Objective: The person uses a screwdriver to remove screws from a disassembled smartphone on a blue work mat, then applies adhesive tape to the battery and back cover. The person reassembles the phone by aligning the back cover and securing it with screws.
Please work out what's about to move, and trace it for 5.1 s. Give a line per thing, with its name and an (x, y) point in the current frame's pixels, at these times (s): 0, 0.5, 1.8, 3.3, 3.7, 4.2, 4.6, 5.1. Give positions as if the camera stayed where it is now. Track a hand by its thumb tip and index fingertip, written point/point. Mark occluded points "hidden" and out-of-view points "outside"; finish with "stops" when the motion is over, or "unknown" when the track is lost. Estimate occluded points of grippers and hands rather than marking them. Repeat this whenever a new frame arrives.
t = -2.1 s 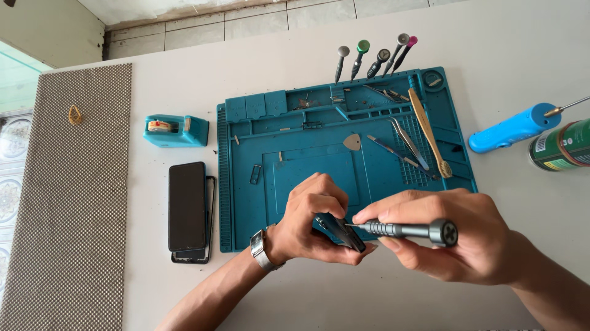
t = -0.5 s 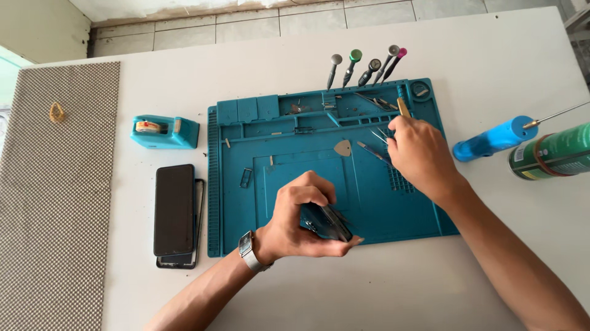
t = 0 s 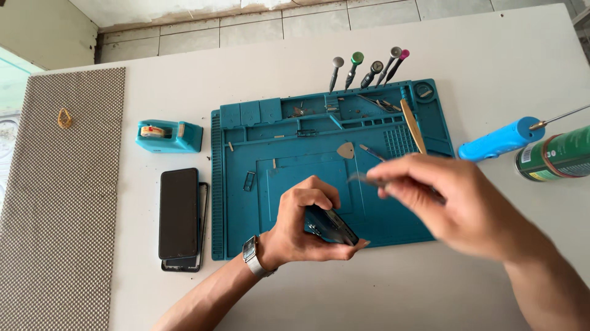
black smartphone with two camera lenses: (331, 225) (337, 222) (340, 218) (335, 214) (337, 217) (333, 213) (327, 215) (323, 205)
curved metal tweezers: (383, 183) (376, 217) (392, 220) (374, 207) (377, 219) (350, 223) (350, 235) (360, 220)
left hand: (360, 249)/(327, 202) (365, 250)/(332, 199) (364, 247)/(336, 199) (363, 232)/(336, 193) (367, 232)/(339, 197) (360, 221)/(334, 190) (356, 224)/(331, 196) (329, 196)/(323, 186)
right hand: (391, 190)/(376, 174) (397, 239)/(373, 215) (404, 240)/(376, 209) (362, 219)/(361, 203) (364, 223)/(364, 208) (360, 220)/(360, 203) (352, 225)/(351, 205) (356, 226)/(346, 199)

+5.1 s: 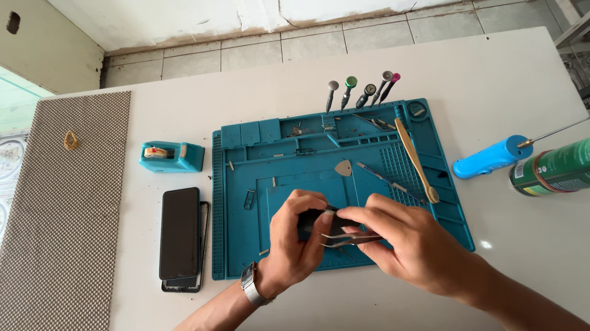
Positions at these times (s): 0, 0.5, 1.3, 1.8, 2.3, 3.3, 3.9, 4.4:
black smartphone with two camera lenses: (321, 222) (326, 227) (328, 229) (337, 231) (326, 239) (335, 246) (341, 241) (320, 229)
curved metal tweezers: (358, 238) (361, 232) (371, 216) (374, 217) (380, 232) (368, 242) (388, 233) (371, 258)
left hand: (327, 214)/(320, 204) (335, 224)/(326, 206) (342, 228)/(330, 212) (333, 223)/(336, 216) (344, 240)/(328, 222) (350, 250)/(334, 232) (352, 247)/(338, 232) (347, 242)/(337, 228)
right hand: (354, 244)/(343, 217) (360, 240)/(362, 223) (358, 228)/(365, 227) (358, 230)/(358, 221) (385, 247)/(373, 227) (380, 260)/(364, 230) (380, 253)/(371, 217) (374, 272)/(347, 234)

